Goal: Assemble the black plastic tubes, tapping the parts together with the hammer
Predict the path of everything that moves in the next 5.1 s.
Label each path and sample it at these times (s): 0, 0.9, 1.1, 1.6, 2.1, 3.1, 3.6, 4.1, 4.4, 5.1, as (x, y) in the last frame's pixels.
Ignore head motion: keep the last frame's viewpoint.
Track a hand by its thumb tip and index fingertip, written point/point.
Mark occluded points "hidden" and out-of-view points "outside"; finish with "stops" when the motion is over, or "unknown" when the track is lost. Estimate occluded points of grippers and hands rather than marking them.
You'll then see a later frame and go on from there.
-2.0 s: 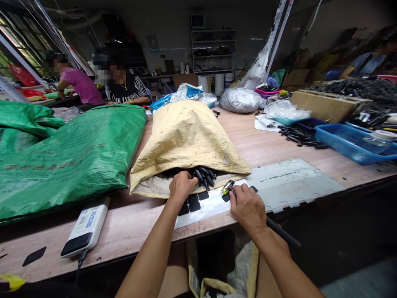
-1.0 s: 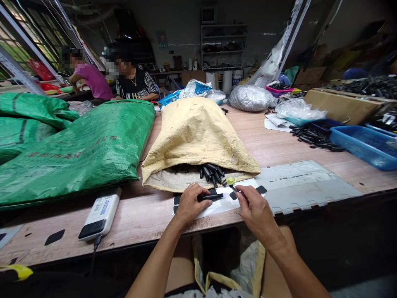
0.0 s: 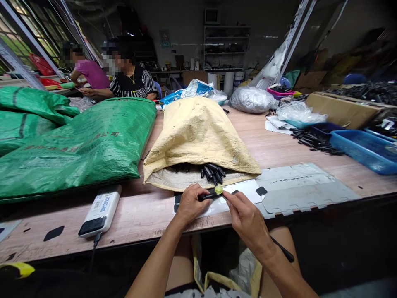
hammer with yellow face and black handle: (252, 223) (269, 207) (269, 207) (269, 207) (270, 208) (268, 207) (269, 207) (269, 206) (268, 208) (248, 221)
black plastic tube: hidden hidden hidden hidden hidden hidden (206, 191) (198, 200) (208, 199) (206, 199)
left hand: (210, 199)/(211, 196) (208, 200)/(209, 196) (210, 200)/(211, 197) (227, 265)/(229, 261) (232, 251)/(233, 253) (206, 167)/(205, 162) (205, 184)/(208, 182) (202, 203)/(205, 196) (212, 202)/(213, 196) (209, 203)/(208, 200)
right hand: (233, 201)/(223, 190) (249, 189)/(246, 182) (248, 189)/(246, 182) (248, 189)/(245, 182) (247, 189)/(246, 182) (247, 189)/(246, 181) (247, 189)/(245, 182) (247, 189)/(245, 182) (246, 188)/(244, 183) (223, 200)/(215, 192)

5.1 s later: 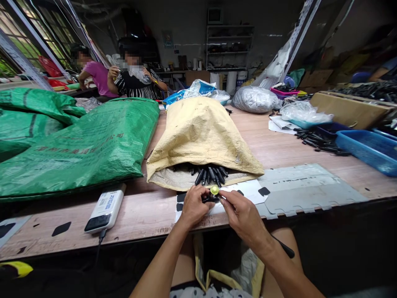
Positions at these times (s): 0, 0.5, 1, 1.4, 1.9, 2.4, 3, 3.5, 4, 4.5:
hammer with yellow face and black handle: (251, 221) (256, 222) (271, 214) (268, 212) (268, 214) (268, 213) (269, 213) (269, 213) (262, 212) (246, 223)
black plastic tube: hidden hidden hidden hidden hidden hidden (199, 176) (211, 195) (212, 197) (208, 196)
left hand: (211, 203)/(210, 199) (210, 202)/(212, 199) (209, 202)/(212, 197) (209, 201)/(212, 197) (214, 202)/(215, 200) (221, 256)/(222, 251) (201, 179)/(198, 178) (211, 198)/(212, 193) (211, 200)/(211, 197) (211, 199)/(212, 198)
right hand: (225, 200)/(217, 192) (230, 199)/(222, 190) (248, 191)/(243, 183) (245, 193)/(242, 185) (244, 193)/(242, 186) (244, 192)/(243, 185) (245, 192)/(243, 186) (245, 193)/(242, 186) (243, 193)/(237, 184) (225, 202)/(216, 194)

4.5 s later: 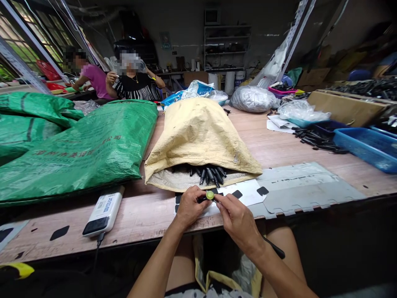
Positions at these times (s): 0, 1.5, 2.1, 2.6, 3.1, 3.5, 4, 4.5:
hammer with yellow face and black handle: (244, 223) (271, 209) (270, 209) (270, 209) (270, 209) (271, 210) (251, 221) (252, 222)
black plastic tube: (207, 197) (214, 201) hidden hidden hidden hidden hidden hidden
black plastic tube: hidden hidden hidden hidden (204, 175) (211, 199) (208, 200) (208, 199)
left hand: (210, 200)/(211, 198) (214, 206)/(213, 202) (221, 263)/(217, 248) (222, 193)/(217, 201) (208, 182)/(205, 185) (210, 202)/(210, 199) stops
right hand: (223, 202)/(215, 194) (246, 190)/(245, 183) (246, 190)/(245, 183) (246, 190)/(244, 184) (246, 190)/(244, 184) (247, 189)/(243, 183) (227, 200)/(220, 193) (226, 200)/(219, 193)

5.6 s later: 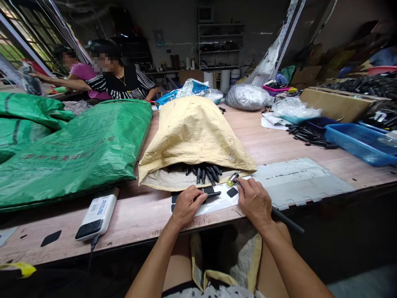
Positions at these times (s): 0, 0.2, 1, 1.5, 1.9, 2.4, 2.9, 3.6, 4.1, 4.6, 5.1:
hammer with yellow face and black handle: (264, 204) (264, 204) (264, 204) (264, 204) (263, 203) (263, 203) (263, 203) (246, 219) (256, 208) (259, 205) (259, 205)
black plastic tube: hidden hidden hidden hidden (197, 171) (204, 187) (206, 196) stops
left hand: (206, 194)/(207, 199) (206, 194)/(207, 199) (214, 258)/(218, 246) (232, 261)/(236, 260) (200, 172)/(198, 173) (202, 191)/(205, 186) (208, 199)/(209, 195) stops
right hand: (241, 187)/(238, 180) (240, 187)/(239, 180) (241, 186)/(239, 180) (241, 187)/(239, 181) (240, 187)/(238, 180) (240, 187)/(239, 180) (243, 183)/(239, 177) (221, 198)/(214, 192) (234, 189)/(229, 181) (237, 187)/(233, 182) (236, 187)/(234, 181)

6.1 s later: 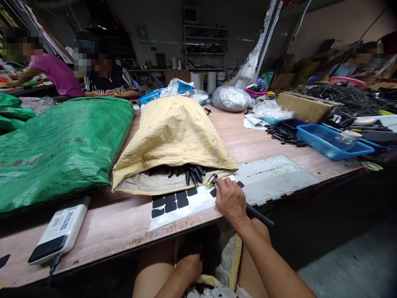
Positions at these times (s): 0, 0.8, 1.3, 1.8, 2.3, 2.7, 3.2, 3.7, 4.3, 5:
hammer with yellow face and black handle: (239, 201) (239, 202) (240, 202) (241, 203) (227, 211) (224, 216) (231, 215) (242, 198) stops
black plastic tube: hidden (186, 176) (188, 193) (190, 196) (189, 197) (187, 197) (189, 197) (190, 197) (190, 197) hidden
right hand: (219, 187)/(217, 182) (218, 187)/(217, 182) (218, 187)/(217, 182) (220, 189)/(219, 182) (207, 194)/(200, 186) (202, 199)/(193, 190) (209, 196)/(201, 188) (222, 185)/(217, 180) stops

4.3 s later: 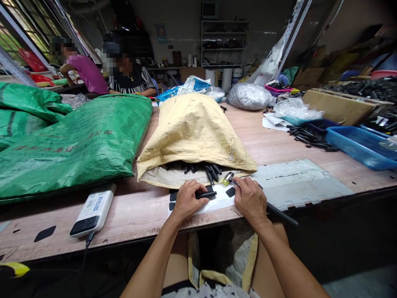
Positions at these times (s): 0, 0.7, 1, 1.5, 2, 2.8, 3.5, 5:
hammer with yellow face and black handle: (259, 199) (259, 199) (259, 200) (259, 199) (258, 199) (245, 218) (255, 211) (261, 201)
black plastic tube: hidden hidden hidden (206, 175) (206, 196) (205, 197) (206, 197) hidden
right hand: (237, 186)/(234, 179) (237, 186)/(234, 179) (237, 186)/(234, 179) (237, 186)/(234, 179) (237, 186)/(234, 180) (222, 201)/(213, 189) (234, 193)/(227, 184) (238, 188)/(234, 181)

